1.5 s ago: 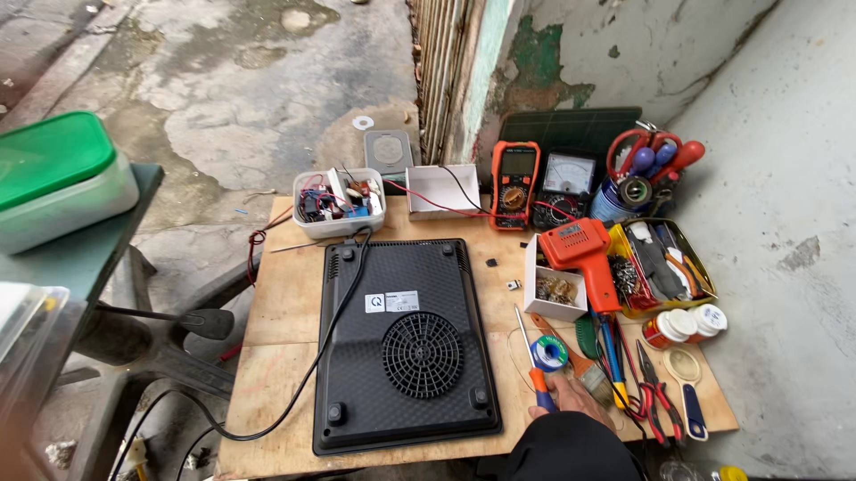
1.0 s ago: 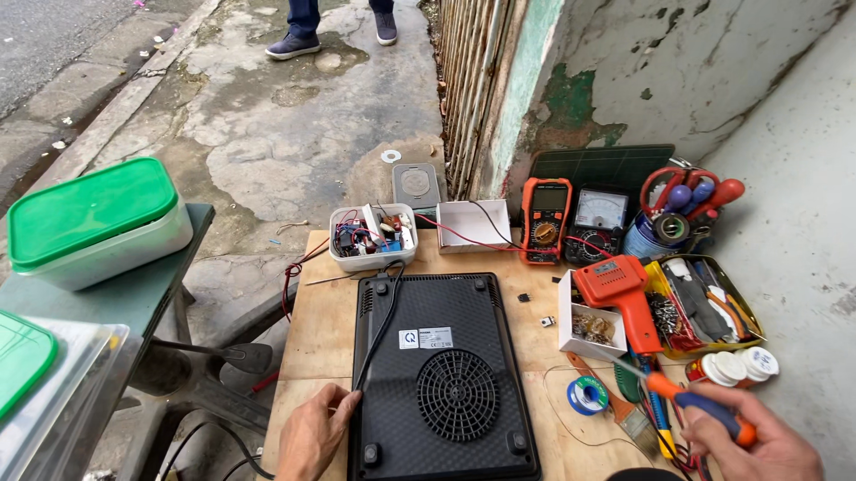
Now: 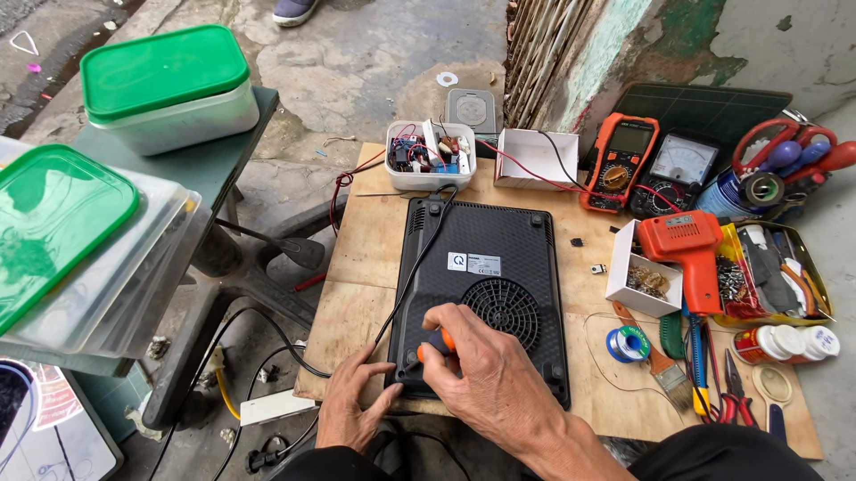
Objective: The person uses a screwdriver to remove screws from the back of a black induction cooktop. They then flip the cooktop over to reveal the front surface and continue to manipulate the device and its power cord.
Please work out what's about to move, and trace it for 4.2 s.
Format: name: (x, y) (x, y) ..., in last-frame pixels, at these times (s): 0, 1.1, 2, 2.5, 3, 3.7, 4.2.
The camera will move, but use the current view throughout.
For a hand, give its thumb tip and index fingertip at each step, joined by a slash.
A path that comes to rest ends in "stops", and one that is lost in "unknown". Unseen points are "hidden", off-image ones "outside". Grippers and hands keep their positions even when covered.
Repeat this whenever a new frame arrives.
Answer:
orange and blue screwdriver: (431, 349) hidden hidden (396, 354) hidden hidden hidden
left hand: (397, 389)/(392, 370) (396, 391)/(383, 354) (410, 385)/(398, 378) (409, 376)/(416, 386) (385, 379)/(382, 391) (383, 378)/(378, 384) (388, 378)/(383, 394)
right hand: (431, 351)/(428, 333) (389, 386)/(387, 373) (395, 399)/(384, 378) (404, 379)/(393, 381) (391, 380)/(371, 372) (378, 369)/(393, 372) (410, 382)/(380, 372)

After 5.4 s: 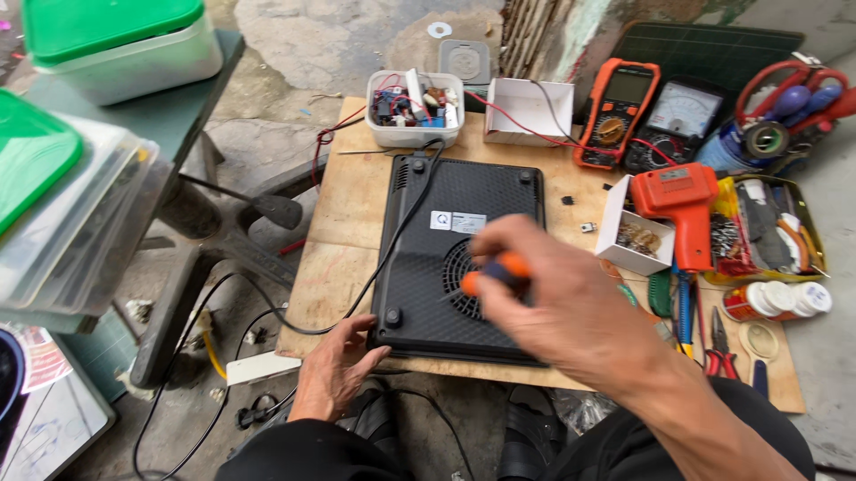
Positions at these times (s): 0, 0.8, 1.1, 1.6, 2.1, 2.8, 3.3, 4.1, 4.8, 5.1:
orange and blue screwdriver: (484, 278) (608, 328) (580, 333) (580, 340) (597, 334) (581, 329) (608, 321) (656, 307) (631, 309) hidden
left hand: (384, 352)/(374, 323) (385, 355)/(370, 313) (386, 355)/(370, 313) (387, 355)/(371, 312) (387, 354)/(371, 312) (385, 355)/(369, 313) (383, 357)/(367, 314) (375, 359)/(360, 316) (369, 365)/(359, 314) (370, 364)/(356, 317)
right hand: (474, 288)/(476, 258) (613, 329)/(615, 315) (594, 348)/(578, 329) (597, 351)/(585, 341) (593, 330)/(616, 325) (563, 338)/(595, 322) (571, 329)/(605, 332) (650, 309)/(663, 296) (627, 309)/(637, 306) (617, 321)/(610, 319)

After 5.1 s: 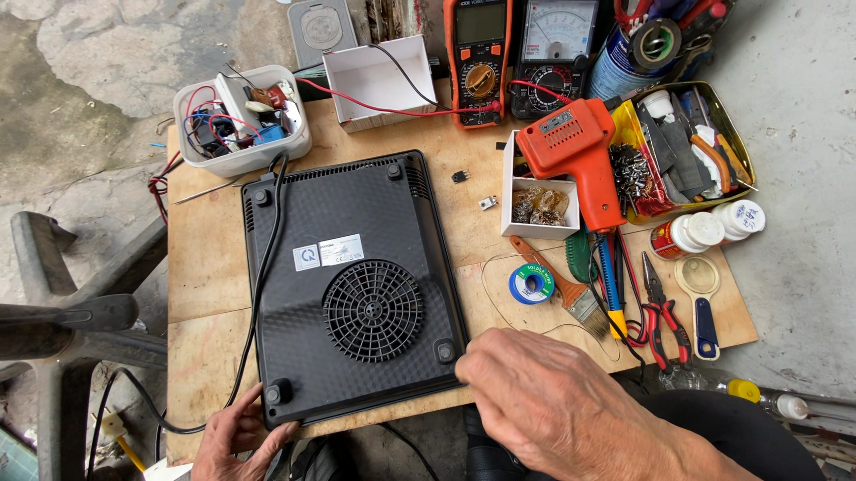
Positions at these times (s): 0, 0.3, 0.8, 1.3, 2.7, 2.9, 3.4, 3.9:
left hand: (290, 433)/(259, 388) (260, 445)/(262, 395) (468, 410)/(468, 380) (458, 380)/(446, 398) (463, 376)/(459, 383) (473, 378)/(459, 382) (479, 376)/(463, 389) (469, 378)/(445, 393)
right hand: (482, 381)/(469, 386) (444, 406)/(483, 406) (462, 436)/(425, 416) (437, 393)/(476, 382) (478, 395)/(451, 369) (461, 378)/(467, 382) (486, 389)/(453, 374) (442, 385)/(459, 355)

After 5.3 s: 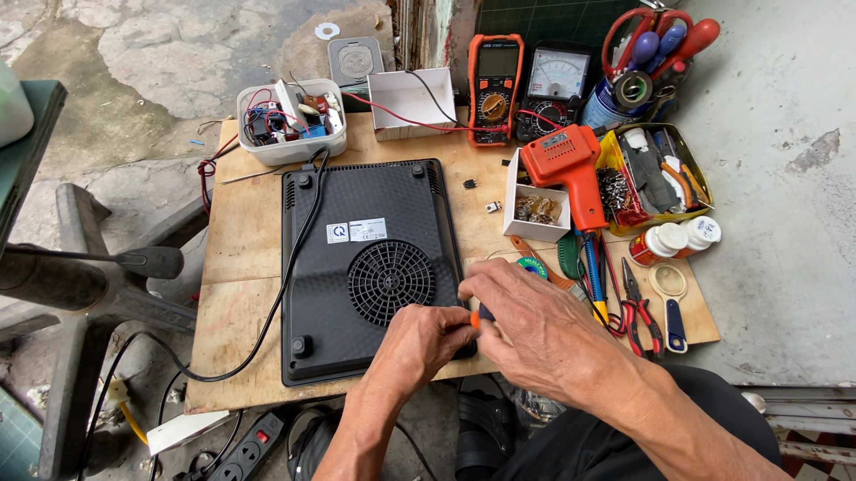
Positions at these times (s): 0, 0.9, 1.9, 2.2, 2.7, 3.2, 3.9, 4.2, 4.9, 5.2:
orange and blue screwdriver: (479, 317) (485, 310) (467, 111) (465, 112) (446, 113) (450, 107) (456, 99) (459, 96) (447, 102) hidden
left hand: (476, 329)/(451, 344) (412, 327)/(410, 295) (466, 348)/(449, 336) (453, 341)/(448, 339) (439, 253)/(434, 249) (430, 183)/(428, 186) (429, 176)/(418, 187) (428, 169)/(442, 150) (433, 173)/(442, 172) (457, 157)/(460, 154)
right hand: (493, 325)/(469, 301) (488, 309)/(488, 315) (459, 119)/(463, 105) (456, 117)/(461, 109) (443, 121)/(438, 112) (434, 108)/(447, 91) (439, 113)/(422, 93) (451, 95)/(456, 89) (443, 112)/(443, 101) (446, 85)/(461, 92)

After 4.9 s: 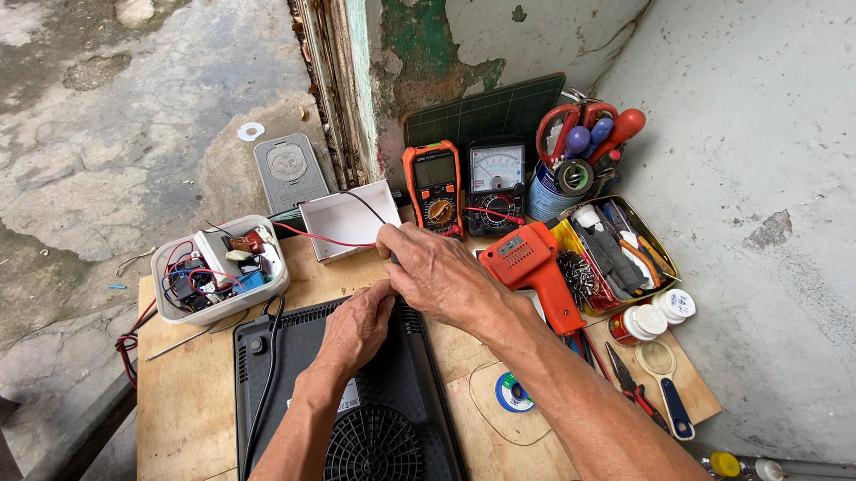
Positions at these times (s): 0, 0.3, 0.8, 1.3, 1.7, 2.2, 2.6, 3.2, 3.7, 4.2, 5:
orange and blue screwdriver: (393, 257) hidden hidden hidden hidden (399, 263) (397, 246) (395, 249) (393, 252) (392, 245) (407, 237)
left hand: (392, 302)/(401, 295) (416, 293)/(418, 285) (406, 280)/(417, 274) (414, 274)/(415, 269) (414, 270)/(395, 273) (410, 280)/(412, 279) (407, 276)/(406, 280) (409, 276)/(406, 282) (411, 274)/(394, 283) (411, 277)/(399, 275) (402, 286)/(403, 296)
right hand: (391, 268)/(388, 257) (389, 240)/(406, 242) (394, 258)/(383, 259) (383, 234)/(411, 241) (392, 256)/(390, 254) (399, 262)/(391, 249) (380, 249)/(395, 243) (394, 257)/(386, 256) (379, 239)/(407, 239) (386, 237)/(391, 236) (390, 232)/(391, 210)

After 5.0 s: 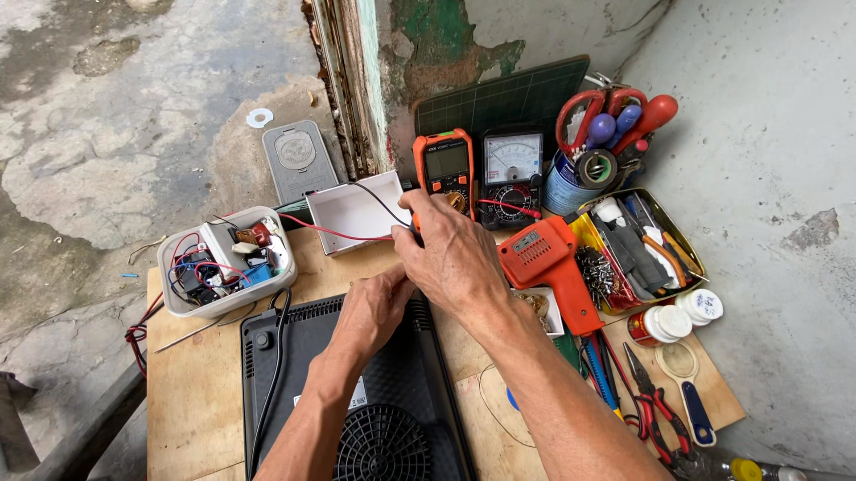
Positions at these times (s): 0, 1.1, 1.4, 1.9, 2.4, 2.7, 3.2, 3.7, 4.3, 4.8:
orange and blue screwdriver: (416, 232) (442, 230) (393, 223) (267, 292) (213, 301) (192, 305) (173, 312) (185, 340) (202, 352) hidden
black induction cooktop: (354, 414) (354, 414) (354, 414) (354, 414) (354, 414) (354, 414) (354, 414) (372, 439) (324, 462) (324, 462)
black power cord: (255, 450) (255, 450) (235, 397) (206, 319) (146, 435) outside stops
left hand: (410, 281)/(411, 291) (425, 311)/(410, 280) (351, 309)/(332, 283) (226, 331)/(225, 324) (307, 395)/(279, 360) (236, 382)/(241, 355) (251, 335)/(263, 315) (250, 381)/(255, 347) (242, 366)/(249, 345) (250, 349)/(251, 356)
right hand: (398, 227)/(399, 203) (427, 227)/(427, 198) (389, 216)/(395, 190) (260, 288)/(264, 262) (208, 298)/(204, 275) (189, 309)/(178, 288) (173, 318)/(167, 310) (164, 351)/(184, 339) (209, 353)/(200, 361) (152, 351)/(200, 339)

